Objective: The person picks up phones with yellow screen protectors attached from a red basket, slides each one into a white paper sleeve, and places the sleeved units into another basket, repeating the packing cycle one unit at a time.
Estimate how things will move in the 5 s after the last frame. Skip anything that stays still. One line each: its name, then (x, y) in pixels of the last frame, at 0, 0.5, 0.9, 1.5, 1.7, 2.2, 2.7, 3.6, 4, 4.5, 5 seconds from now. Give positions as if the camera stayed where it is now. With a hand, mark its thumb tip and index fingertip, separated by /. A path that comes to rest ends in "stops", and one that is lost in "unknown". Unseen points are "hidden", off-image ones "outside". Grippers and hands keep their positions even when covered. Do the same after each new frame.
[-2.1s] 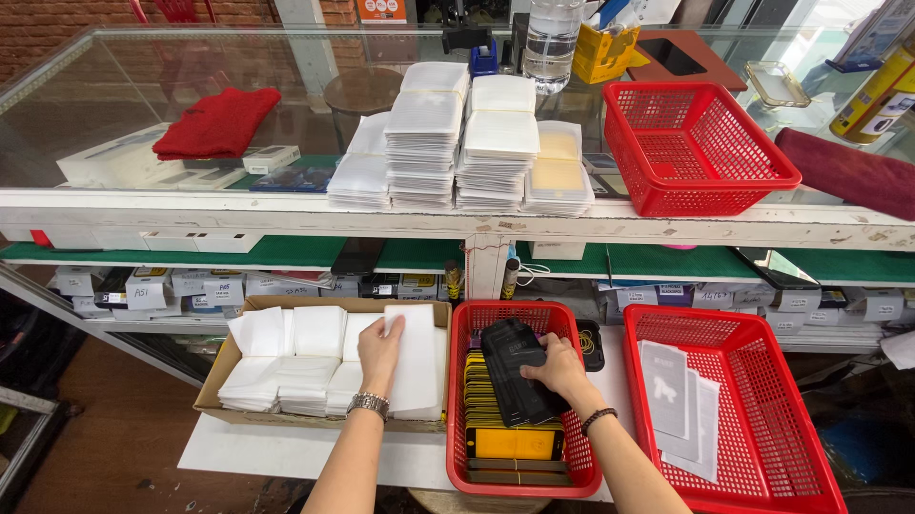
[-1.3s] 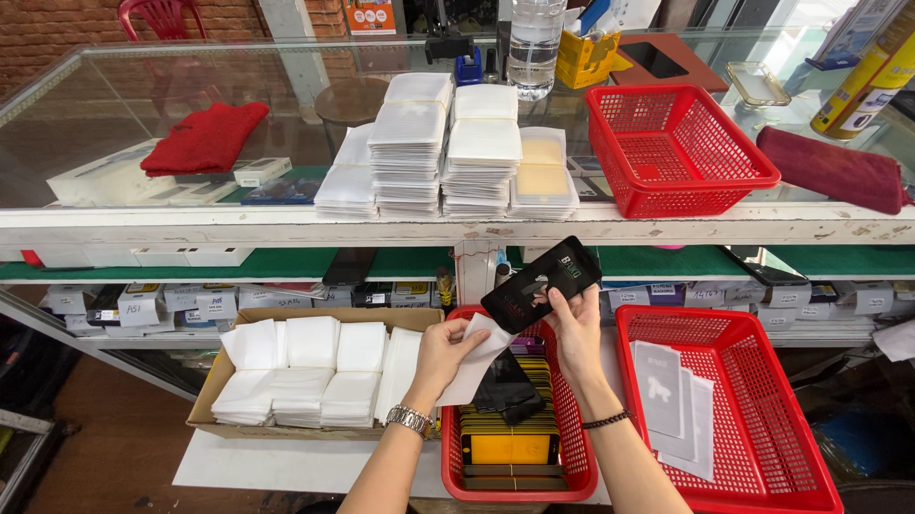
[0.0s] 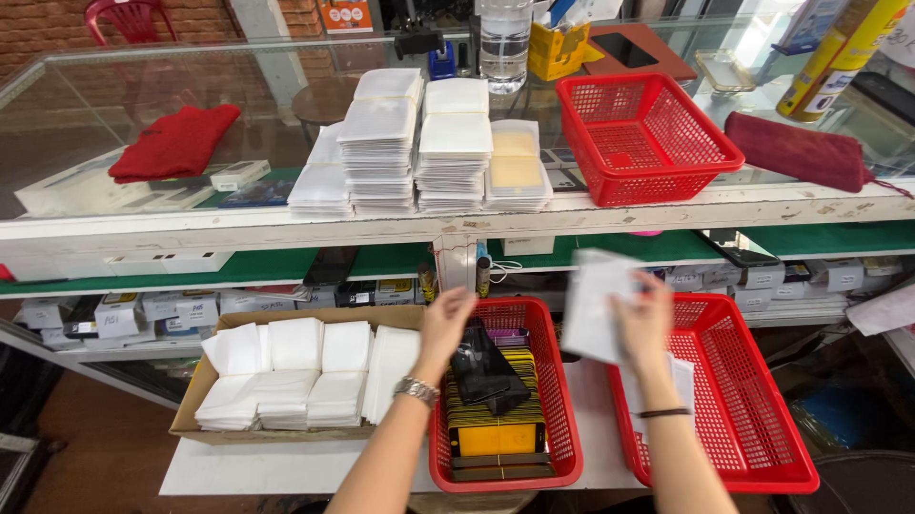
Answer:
white paper sleeve: (599, 307) (644, 379) (644, 379) (644, 379) (644, 379) (644, 379) (644, 379) hidden hidden hidden hidden
white paper sleeve: hidden (404, 372) (393, 325) (440, 333) (457, 345) (468, 353) (482, 373) (647, 364) (650, 371) stops
black screen protector: hidden hidden (491, 364) (519, 309) (552, 245) (516, 260) (508, 280) hidden hidden hidden hidden
white paper sleeve: hidden hidden hidden hidden hidden hidden hidden (403, 373) (399, 364) (415, 322) (484, 336)
black screen protector: hidden hidden hidden hidden hidden hidden hidden hidden (487, 364) (488, 324) (513, 263)
left hand: (477, 296)/(465, 288) (406, 359)/(381, 358) (389, 326)/(387, 303) (448, 308)/(451, 320) (466, 323)/(468, 320) (474, 328)/(480, 334) (490, 336)/(496, 343) (402, 353)/(376, 341) (396, 329)/(384, 326) (418, 323)/(416, 315) (485, 338)/(483, 329)
right hand: (610, 299)/(636, 274) (631, 336)/(646, 315) (468, 360)/(500, 333) (526, 309)/(537, 293) (555, 262)/(564, 250) (523, 277)/(534, 257) (520, 292)/(520, 249) (663, 353)/(661, 339) (556, 324)/(554, 311) (502, 321)/(510, 312) (515, 284)/(518, 255)

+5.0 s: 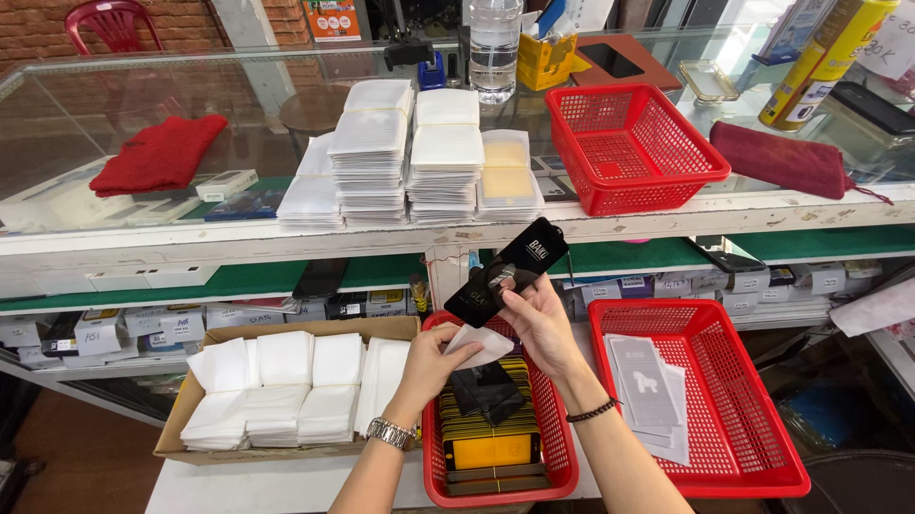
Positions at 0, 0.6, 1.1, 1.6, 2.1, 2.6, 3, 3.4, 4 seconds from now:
white paper sleeve: (479, 347) (478, 375) (586, 324) (643, 389) (643, 389) (643, 389) (643, 389) (643, 389) hidden
black screen protector: (506, 273) (509, 298) hidden hidden hidden hidden hidden hidden hidden
white paper sleeve: hidden hidden hidden (396, 387) (367, 363) (448, 346) (462, 364) (476, 385) (661, 352)
black screen protector: hidden hidden hidden (482, 380) (486, 378) (530, 258) (517, 277) (512, 303) hidden
left hand: (479, 348)/(477, 339) (485, 343)/(489, 342) (453, 322)/(448, 317) (396, 365)/(376, 362) (360, 338)/(365, 352) (447, 340)/(449, 337) (458, 340)/(465, 340) (476, 346)/(483, 350) (395, 346)/(374, 338)
right hand: (508, 294)/(511, 264) (536, 272)/(543, 240) (606, 309)/(622, 283) (621, 337)/(633, 318) (481, 375)/(498, 349) (539, 277)/(549, 251) (525, 291)/(531, 269) (524, 276)/(528, 247) (677, 317)/(675, 314)

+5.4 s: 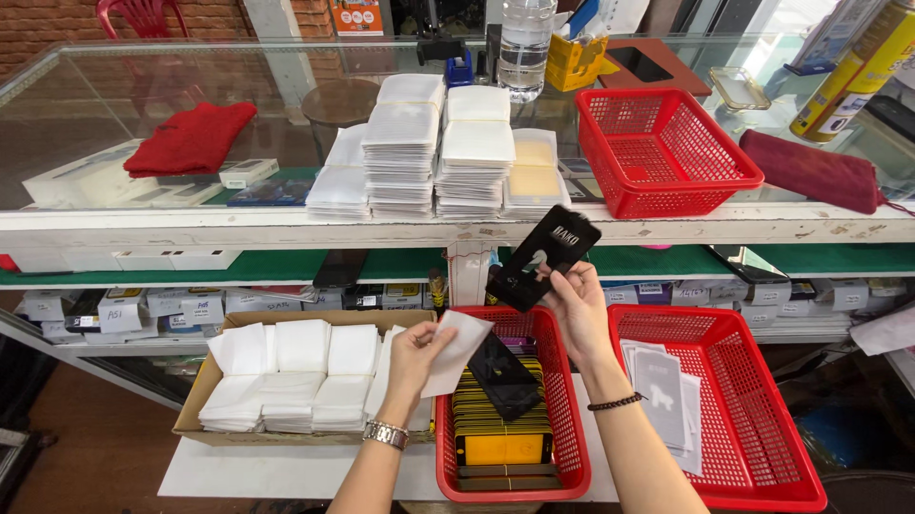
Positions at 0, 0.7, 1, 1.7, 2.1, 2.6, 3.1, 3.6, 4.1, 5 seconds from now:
white paper sleeve: (453, 353) (480, 366) (482, 377) (488, 381) (486, 376) (676, 379) (660, 396) stops
black screen protector: (543, 258) (522, 283) (522, 285) (528, 302) (484, 379) hidden hidden hidden hidden hidden
white paper sleeve: hidden hidden hidden hidden hidden (407, 376) (413, 369) (419, 346) (456, 340) (477, 371)
black screen protector: hidden hidden hidden hidden hidden (497, 373) (498, 372) (506, 353) (521, 318) (524, 278)
left hand: (453, 331)/(455, 330) (473, 337)/(480, 340) (477, 339)/(485, 342) (494, 337)/(499, 343) (490, 320)/(494, 322) (401, 354)/(378, 345) (410, 349)/(400, 362) (419, 337)/(420, 335) (460, 344)/(459, 345) (475, 349)/(483, 348)
right hand: (555, 278)/(559, 270) (535, 300)/(541, 281) (532, 297)/(538, 258) (552, 291)/(559, 258) (512, 342)/(510, 310) (686, 356)/(686, 345) (501, 348)/(519, 328) (508, 335)/(510, 326) (537, 316)/(543, 309) (541, 288)/(546, 272)

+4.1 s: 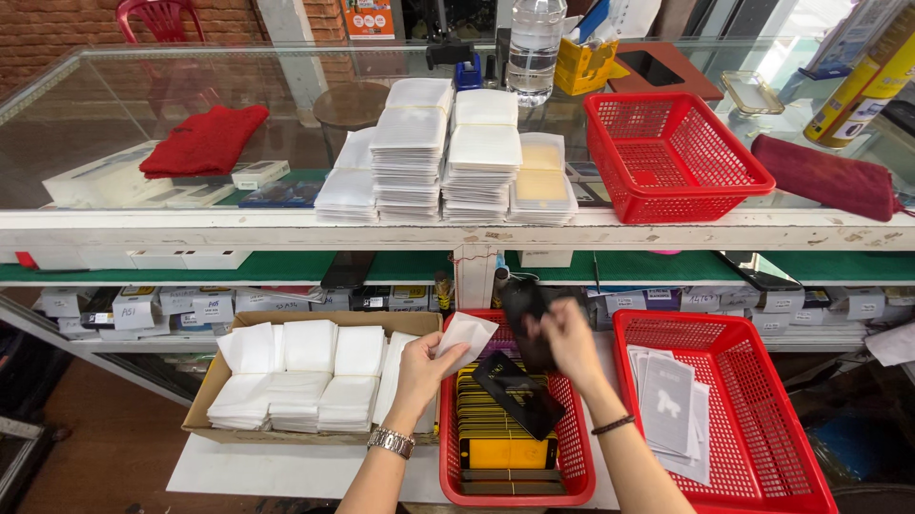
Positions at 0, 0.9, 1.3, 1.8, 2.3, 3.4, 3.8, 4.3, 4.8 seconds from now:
white paper sleeve: (462, 343) (483, 374) (495, 383) (601, 329) (666, 402) (666, 402) (666, 402) (666, 402) hidden
black screen protector: (528, 321) (531, 282) (519, 298) hidden hidden hidden hidden hidden hidden
white paper sleeve: hidden hidden hidden hidden (414, 380) (465, 360) (484, 376) (491, 382) (621, 343)
black screen protector: (518, 394) (518, 394) (518, 394) (518, 394) (518, 394) (526, 272) (509, 289) (525, 297) hidden
left hand: (466, 347)/(464, 347) (481, 352)/(488, 351) (492, 353)/(500, 358) (454, 323)/(448, 320) (418, 359)/(392, 352) (469, 339)/(474, 337) (479, 339)/(490, 342) (493, 339)/(502, 344) (581, 321)/(563, 309)
right hand: (543, 320)/(549, 313) (547, 292)/(553, 276) (536, 283)/(550, 244) (624, 307)/(640, 285) (626, 337)/(635, 316) (547, 274)/(550, 250) (515, 296)/(529, 241) (524, 295)/(530, 259) (630, 330)/(658, 302)

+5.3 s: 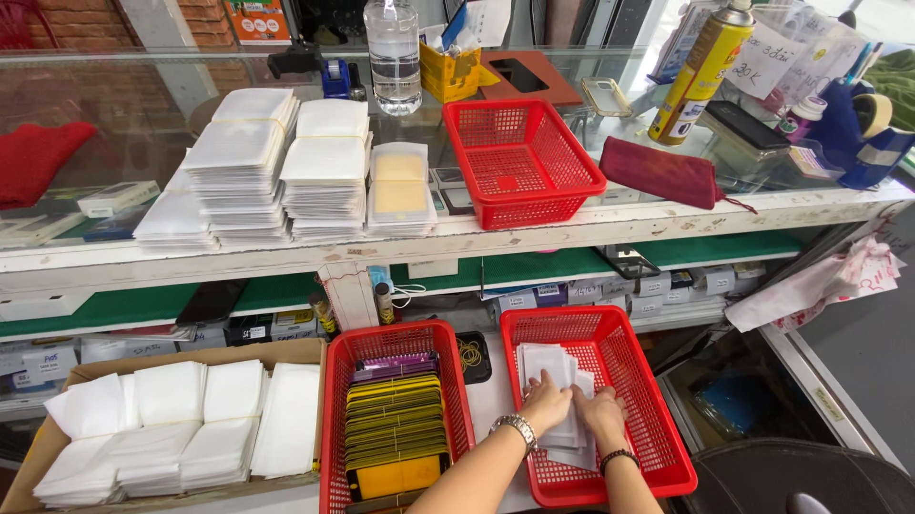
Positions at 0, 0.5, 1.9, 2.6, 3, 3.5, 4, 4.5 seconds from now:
stack of sleeved screen protectors: (558, 404) (544, 395) (386, 396) (375, 380) (385, 376) (401, 365) (370, 380) (386, 376)
rubber band: hidden hidden hidden hidden hidden (440, 321) (426, 324) (425, 356)
left hand: (577, 382)/(539, 359) (530, 407)/(529, 360) (409, 404)/(381, 366) (387, 374)/(383, 364) (387, 363)/(395, 360) (402, 355)/(416, 354) (374, 366)/(391, 363) (395, 362)/(399, 355)
right hand: (558, 375)/(608, 379) (528, 370)/(563, 389) (442, 372)/(441, 347) (481, 333)/(475, 328) (471, 343)/(471, 343) (451, 321)/(450, 319) (473, 298)/(450, 312) (436, 335)/(429, 348)

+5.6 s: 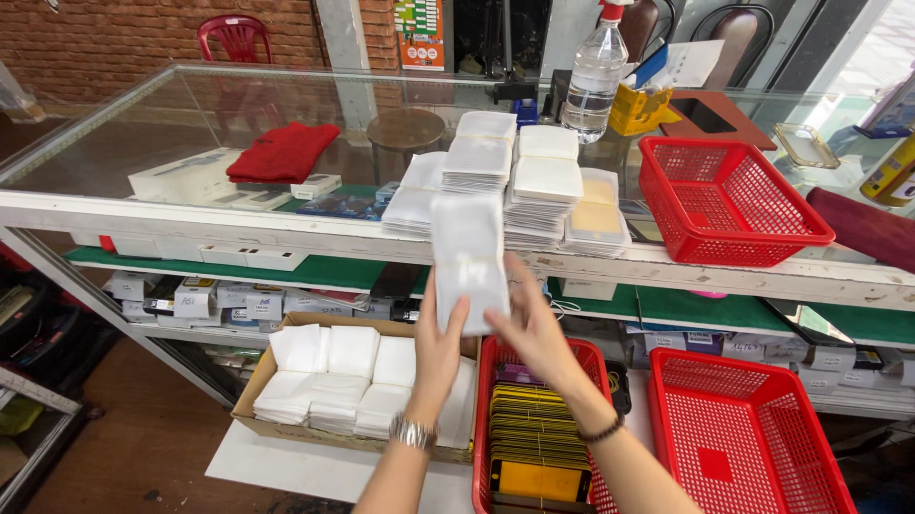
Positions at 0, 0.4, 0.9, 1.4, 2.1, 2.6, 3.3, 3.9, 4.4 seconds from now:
stack of sleeved screen protectors: (470, 263) (484, 130) (478, 125) stops
rubber band: (469, 261) (484, 125) stops
bundle of yellow screen protectors: (540, 481) (540, 481) (540, 481) (540, 481) (540, 481) (529, 475) (531, 409) (516, 406) (509, 379)
left hand: (465, 297)/(441, 265) (471, 134)/(445, 120) (428, 295)/(438, 297) (455, 377)/(430, 358) (478, 369)/(464, 344) (452, 380)/(426, 359) (432, 369)/(411, 346) (511, 364)/(528, 378) (485, 345)/(501, 354)
right hand: (487, 314)/(502, 264) (483, 190)/(506, 139) (509, 288)/(507, 280) (547, 381)/(546, 369) (530, 483)/(534, 454) (536, 491)/(536, 470) (532, 397)/(534, 392) (508, 405)/(514, 398) (564, 415)/(564, 418)

